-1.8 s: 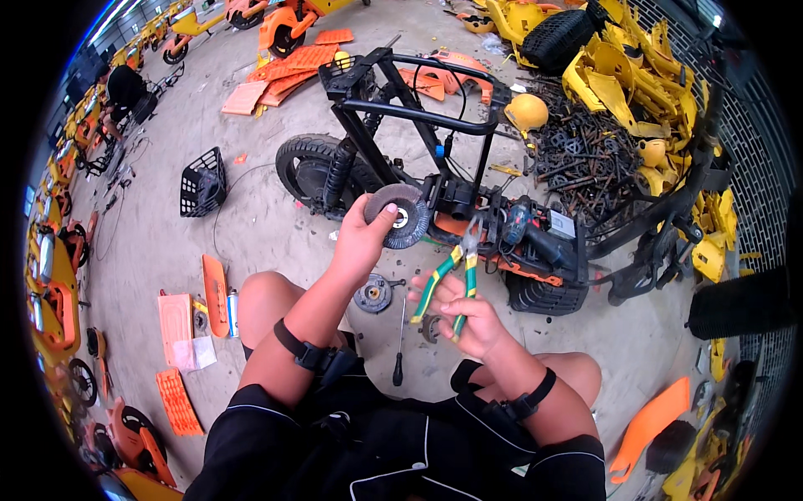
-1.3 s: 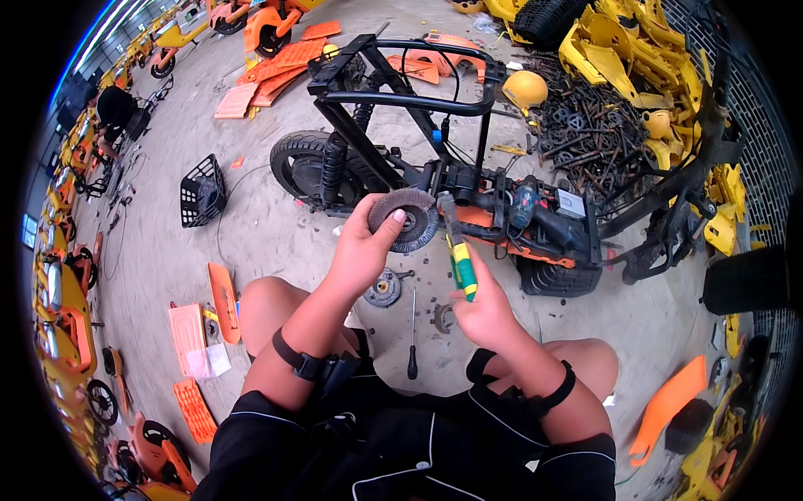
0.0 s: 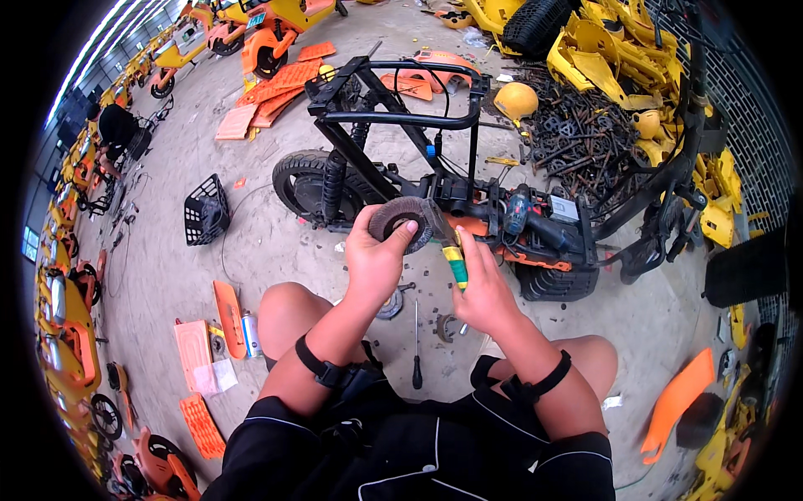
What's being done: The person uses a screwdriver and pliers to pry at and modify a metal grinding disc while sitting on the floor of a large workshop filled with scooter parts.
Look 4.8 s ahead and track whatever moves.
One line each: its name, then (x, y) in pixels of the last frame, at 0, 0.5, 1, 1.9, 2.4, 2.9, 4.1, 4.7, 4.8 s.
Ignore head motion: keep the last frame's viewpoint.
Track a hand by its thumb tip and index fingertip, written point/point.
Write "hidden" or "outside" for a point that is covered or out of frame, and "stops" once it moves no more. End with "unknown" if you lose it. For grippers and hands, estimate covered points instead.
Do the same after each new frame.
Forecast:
round grinding flap disc: (403, 224) (406, 201) (407, 200) (385, 202) (388, 232) (398, 235) (399, 244) (401, 238) (401, 231)
pliers with green and yellow handles: (450, 248) (439, 229) (436, 232) (496, 221) (472, 273) (462, 279) (454, 269) (452, 267) (449, 259)
left hand: (415, 223)/(401, 209) (408, 201)/(399, 197) (400, 202)/(398, 194) (391, 196)/(379, 186) (395, 228)/(392, 208) (406, 233)/(398, 213) (410, 242)/(401, 231) (407, 236)/(396, 229) (407, 229)/(396, 226)
right hand: (462, 285)/(465, 227) (443, 272)/(455, 221) (429, 279)/(436, 234) (488, 259)/(476, 220) (485, 329)/(464, 277) (481, 335)/(465, 278) (476, 307)/(468, 248) (458, 301)/(467, 253) (457, 294)/(467, 247)

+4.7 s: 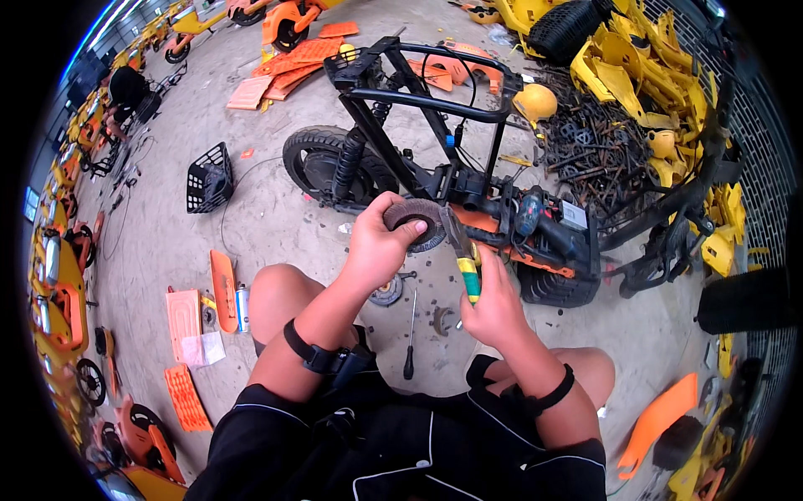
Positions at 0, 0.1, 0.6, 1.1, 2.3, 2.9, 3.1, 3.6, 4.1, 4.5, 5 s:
round grinding flap disc: (415, 224) (417, 217) (395, 181) (418, 205) (439, 215) (448, 218) (451, 220) (425, 211) (418, 208) (432, 201) (409, 209)
pliers with green and yellow handles: (464, 259) (461, 251) (478, 239) (491, 271) (474, 286) (467, 286) (466, 288) (455, 285) (454, 281) (471, 272) (483, 291)
left hand: (422, 223)/(412, 215) (422, 216)/(411, 212) (397, 181)/(390, 174) (401, 185)/(411, 181) (409, 190)/(437, 191) (438, 214)/(436, 194) (441, 218)/(440, 197) (410, 197)/(410, 181) (402, 193)/(411, 181) (400, 184)/(411, 182) (396, 192)/(395, 190)
right hand: (466, 295)/(480, 247) (465, 287)/(481, 241) (476, 281)/(479, 254) (498, 306)/(479, 276) (478, 330)/(464, 291) (474, 331)/(469, 284) (471, 332)/(465, 287) (459, 325)/(453, 289) (460, 316)/(458, 274) (475, 310)/(471, 270) (478, 317)/(473, 289)

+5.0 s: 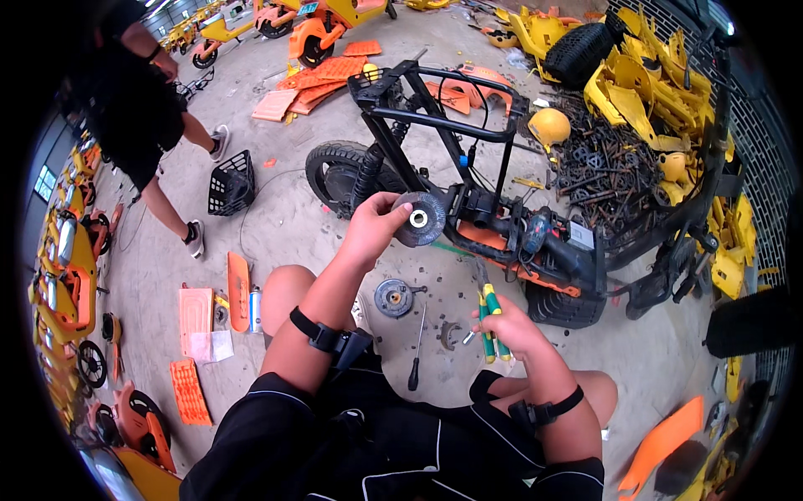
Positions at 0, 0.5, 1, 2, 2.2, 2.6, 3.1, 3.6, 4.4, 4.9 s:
round grinding flap disc: (419, 218) (416, 291) (270, 178) (210, 126) stops
pliers with green and yellow handles: (488, 303) (488, 310) (482, 312) (494, 271) (487, 259) (488, 264) (497, 263) (496, 277) (478, 324) (484, 313)
left hand: (409, 204)/(409, 203) (415, 265)/(411, 260) (319, 162)/(325, 158) (458, 227)/(491, 239) (462, 229)/(507, 236) (454, 238)/(492, 243) (457, 245)/(481, 250) (460, 254)/(464, 244) (490, 287)/(507, 276) (485, 282)/(494, 267)
right hand: (481, 327)/(479, 302) (484, 335)/(480, 315) (481, 332)/(475, 309) (497, 294)/(475, 256) (488, 282)/(476, 241) (496, 288)/(472, 246) (493, 282)/(484, 246) (487, 267)/(485, 268) (468, 283)/(460, 275) (484, 274)/(473, 273)

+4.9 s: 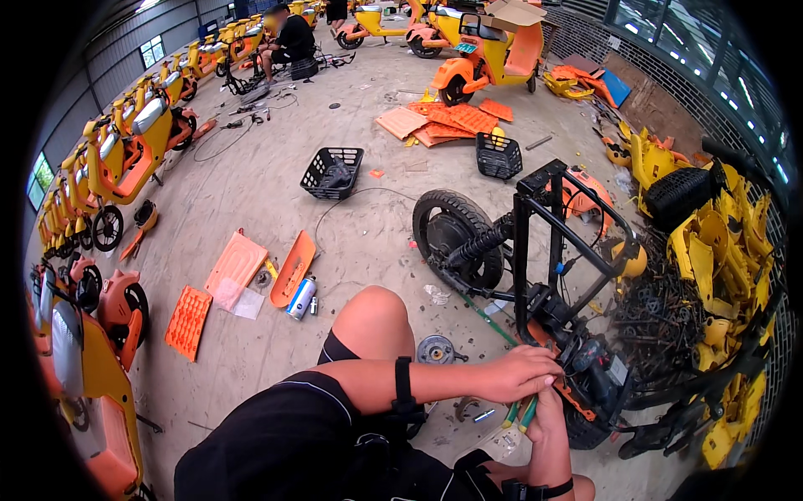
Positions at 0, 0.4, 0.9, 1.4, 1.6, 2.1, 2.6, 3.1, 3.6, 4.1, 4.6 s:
pliers with green and yellow handles: (523, 406) (525, 401) (559, 372) (550, 362) (547, 361) (527, 414) (496, 404) (461, 416) (454, 429) (472, 413) (472, 413)
left hand: (547, 383)/(557, 373) (529, 387)/(536, 383) (532, 409)/(544, 406) (533, 427)/(550, 420) (529, 425)/(547, 419) (513, 387)/(519, 381) (514, 319)/(512, 313) (494, 310)/(500, 287) (494, 320)/(499, 304) (495, 326)/(498, 313) (497, 337)/(503, 324)
right hand: (542, 374)/(529, 368) (526, 381)/(521, 372) (535, 404)/(509, 374) (506, 402)/(513, 361) (503, 403)/(507, 363) (475, 394)/(478, 392) (486, 428)/(497, 424) (450, 429)/(453, 430) (443, 420)/(453, 428) (589, 372)/(599, 362) (589, 373)/(602, 363)

